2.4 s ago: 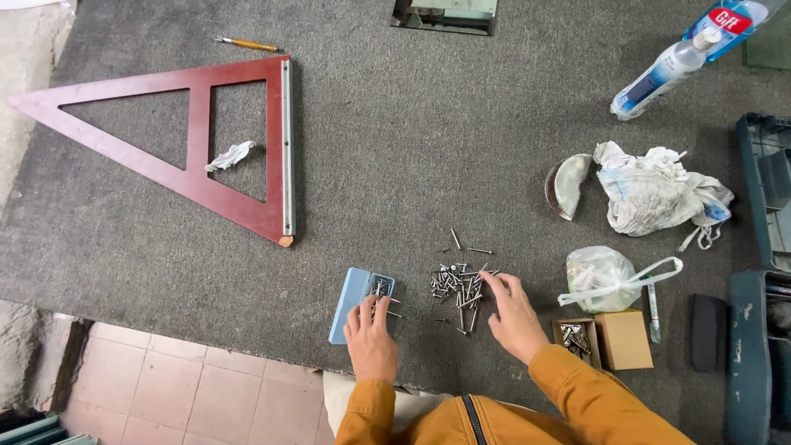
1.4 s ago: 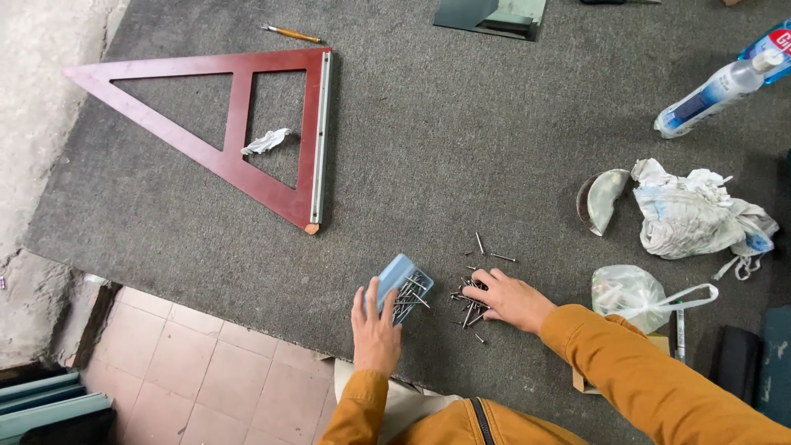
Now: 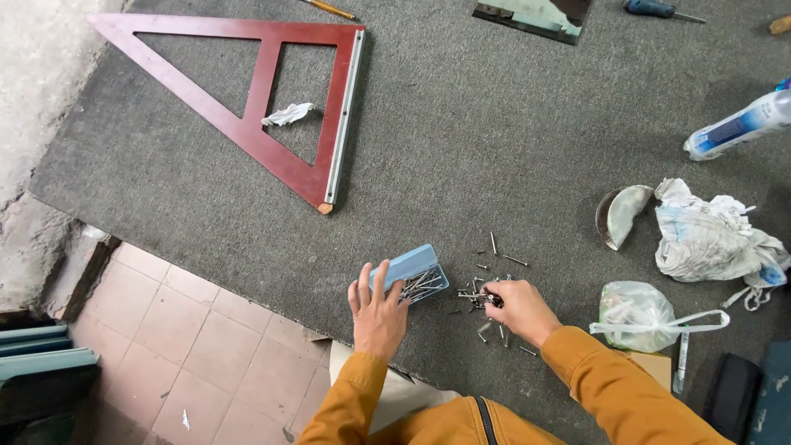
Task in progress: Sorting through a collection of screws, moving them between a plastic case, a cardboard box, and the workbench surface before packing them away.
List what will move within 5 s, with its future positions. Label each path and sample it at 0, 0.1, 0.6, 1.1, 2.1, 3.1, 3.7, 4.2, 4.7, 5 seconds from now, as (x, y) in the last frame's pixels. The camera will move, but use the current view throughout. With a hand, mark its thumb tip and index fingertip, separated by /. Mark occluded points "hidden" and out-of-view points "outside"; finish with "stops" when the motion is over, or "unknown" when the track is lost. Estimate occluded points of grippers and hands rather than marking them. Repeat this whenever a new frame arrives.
bunch of metal screws: (488, 295) (474, 290) (425, 279) (416, 286) stops
single metal screw: hidden hidden hidden hidden hidden hidden (473, 267) (485, 296) (534, 337) (577, 343)
left hand: (406, 302)/(400, 286) (395, 308)/(392, 290) (402, 312)/(386, 283) (418, 303)/(403, 274) (398, 294)/(395, 293) (480, 255)/(474, 249) (468, 260)/(468, 256) (479, 301)/(479, 297) (545, 358)/(506, 304) (578, 350)/(566, 326)
right hand: (486, 309)/(487, 304) (470, 300)/(472, 294) (444, 279)/(431, 268) (507, 353)/(512, 341) (496, 243)/(501, 241) (497, 285)/(506, 263) (504, 287)/(504, 282) (512, 293)/(510, 291) (515, 296)/(511, 282) (561, 300)/(521, 296)

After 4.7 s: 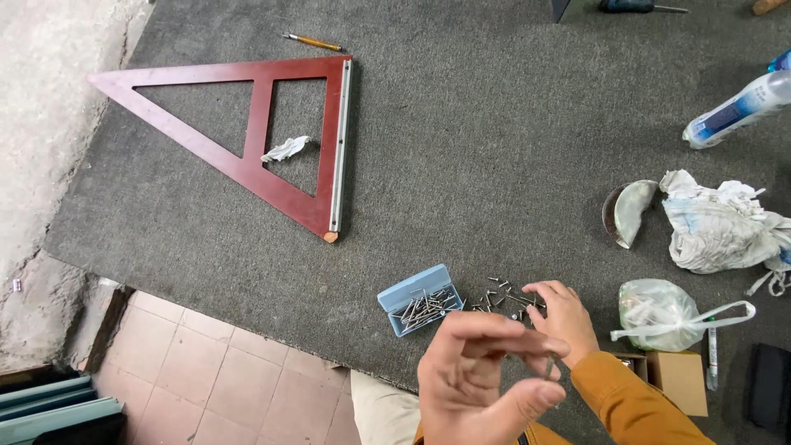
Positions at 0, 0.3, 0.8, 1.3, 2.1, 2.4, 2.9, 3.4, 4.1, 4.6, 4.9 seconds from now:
single metal screw: (549, 366) (592, 372) hidden hidden hidden hidden hidden hidden hidden hidden hidden
small bunch of metal screws: hidden hidden (505, 304) (505, 304) (488, 308) (484, 315) (506, 310) (433, 296) (439, 302) hidden hidden
left hand: (562, 388)/(516, 333) (595, 378)/(578, 357) (514, 417)/(529, 373) (467, 360)/(454, 318) (424, 308)/(420, 305) (477, 354)/(476, 339) (448, 338)/(449, 336) (412, 323)/(409, 290) (418, 324)/(427, 314) (406, 300)/(413, 292) (399, 300)/(400, 287)
right hand: (530, 308)/(525, 293) (575, 315)/(535, 313) (672, 404)/(628, 389) (537, 348)/(544, 311) (495, 332)/(487, 310) (492, 322)/(487, 318) (502, 319)/(502, 320) (430, 306)/(425, 293) (495, 292)/(489, 278) (491, 291)/(494, 291) (476, 294)/(478, 290)

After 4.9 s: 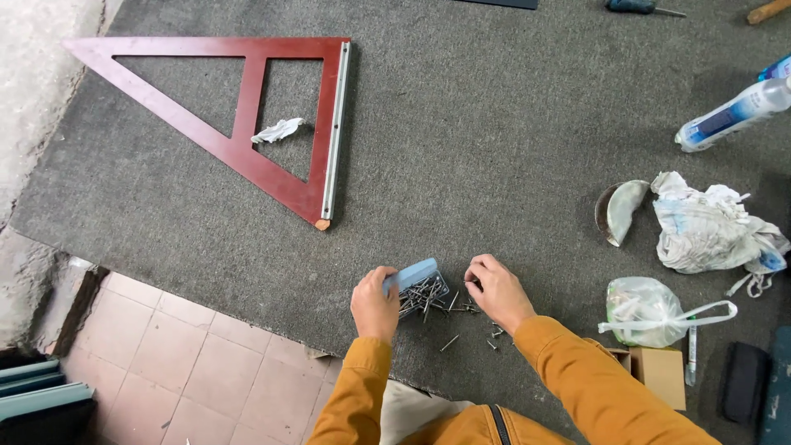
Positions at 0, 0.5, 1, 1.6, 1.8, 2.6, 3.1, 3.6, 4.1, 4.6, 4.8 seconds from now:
left hand: (392, 290)/(393, 277) (436, 317)/(426, 297) (403, 305)/(406, 297) (415, 311)/(407, 294) (406, 310)/(411, 301) (411, 309)/(407, 289) (410, 307)/(410, 303) (404, 316)/(401, 292) (402, 308)/(402, 297) (399, 312)/(399, 298) (402, 310)/(406, 300)
right hand: (469, 285)/(471, 282) (481, 287)/(477, 287) (461, 300)/(456, 293) (431, 317)/(437, 313) (438, 314)/(440, 312) (474, 297)/(469, 298) (439, 291)/(442, 292) (437, 293)/(438, 285) (452, 288)/(456, 288) (435, 282)/(433, 276) (474, 269)/(469, 263)

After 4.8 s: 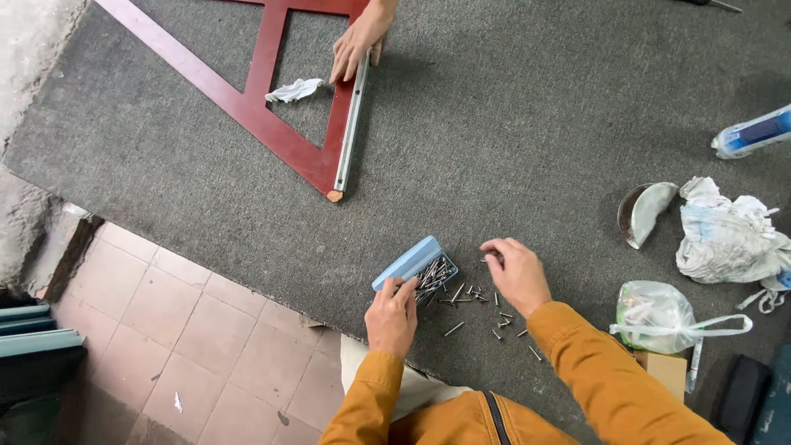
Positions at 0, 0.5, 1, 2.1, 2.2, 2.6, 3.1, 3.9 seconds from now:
left hand: (410, 293)/(415, 284) (410, 302)/(409, 302) (428, 308)/(418, 288) (402, 281)/(402, 273) (398, 277)/(395, 272) (398, 277)/(393, 273) (400, 281)/(401, 277) (401, 282)/(399, 280)
right hand: (488, 258)/(483, 252) (482, 268)/(477, 260) (457, 317)/(442, 276) (452, 311)/(448, 295) (452, 310)/(448, 296) (450, 315)/(450, 304) (451, 316)/(448, 307) (463, 299)/(462, 295)

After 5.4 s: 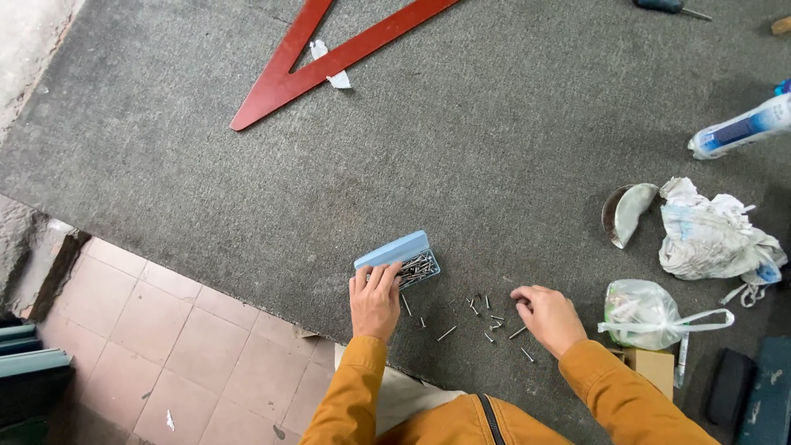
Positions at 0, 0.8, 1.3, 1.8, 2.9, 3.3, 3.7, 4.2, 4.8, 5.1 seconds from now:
left hand: (396, 277)/(399, 266) (438, 336)/(435, 326) (439, 348)/(439, 341) (430, 342)/(430, 344) (379, 286)/(387, 276) (414, 283)/(421, 280) (394, 289)/(390, 281) (397, 293)/(391, 285) (397, 294)/(399, 289) (415, 321)/(416, 319)
right hand: (521, 307)/(513, 297) (519, 357)/(522, 359) (419, 279)/(418, 266) (473, 315)/(479, 296) (474, 311)/(470, 305) (466, 316)/(469, 306) (472, 311)/(471, 309) (482, 315)/(479, 313) (428, 275)/(422, 268) (470, 275)/(461, 264)

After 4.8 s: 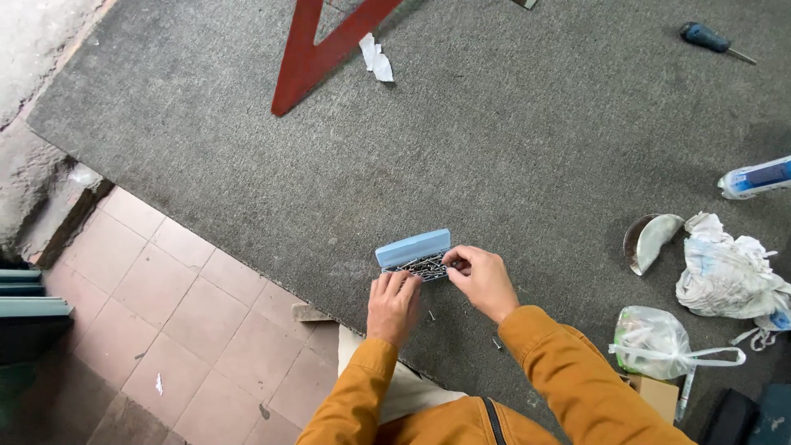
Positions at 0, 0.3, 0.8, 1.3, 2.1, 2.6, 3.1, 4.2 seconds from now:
left hand: (417, 287)/(420, 282) (429, 317)/(430, 316) (399, 281)/(399, 276) (443, 316)/(449, 316) (431, 289)/(428, 291) (400, 282)/(399, 269) (386, 276)/(385, 265) (393, 266)/(386, 258)
right hand: (452, 272)/(446, 264) (492, 278)/(484, 266) (480, 306)/(475, 306) (519, 321)/(511, 305) (502, 338)/(502, 337) (455, 266)/(452, 255) (455, 255)/(458, 228) (442, 238)/(441, 240)

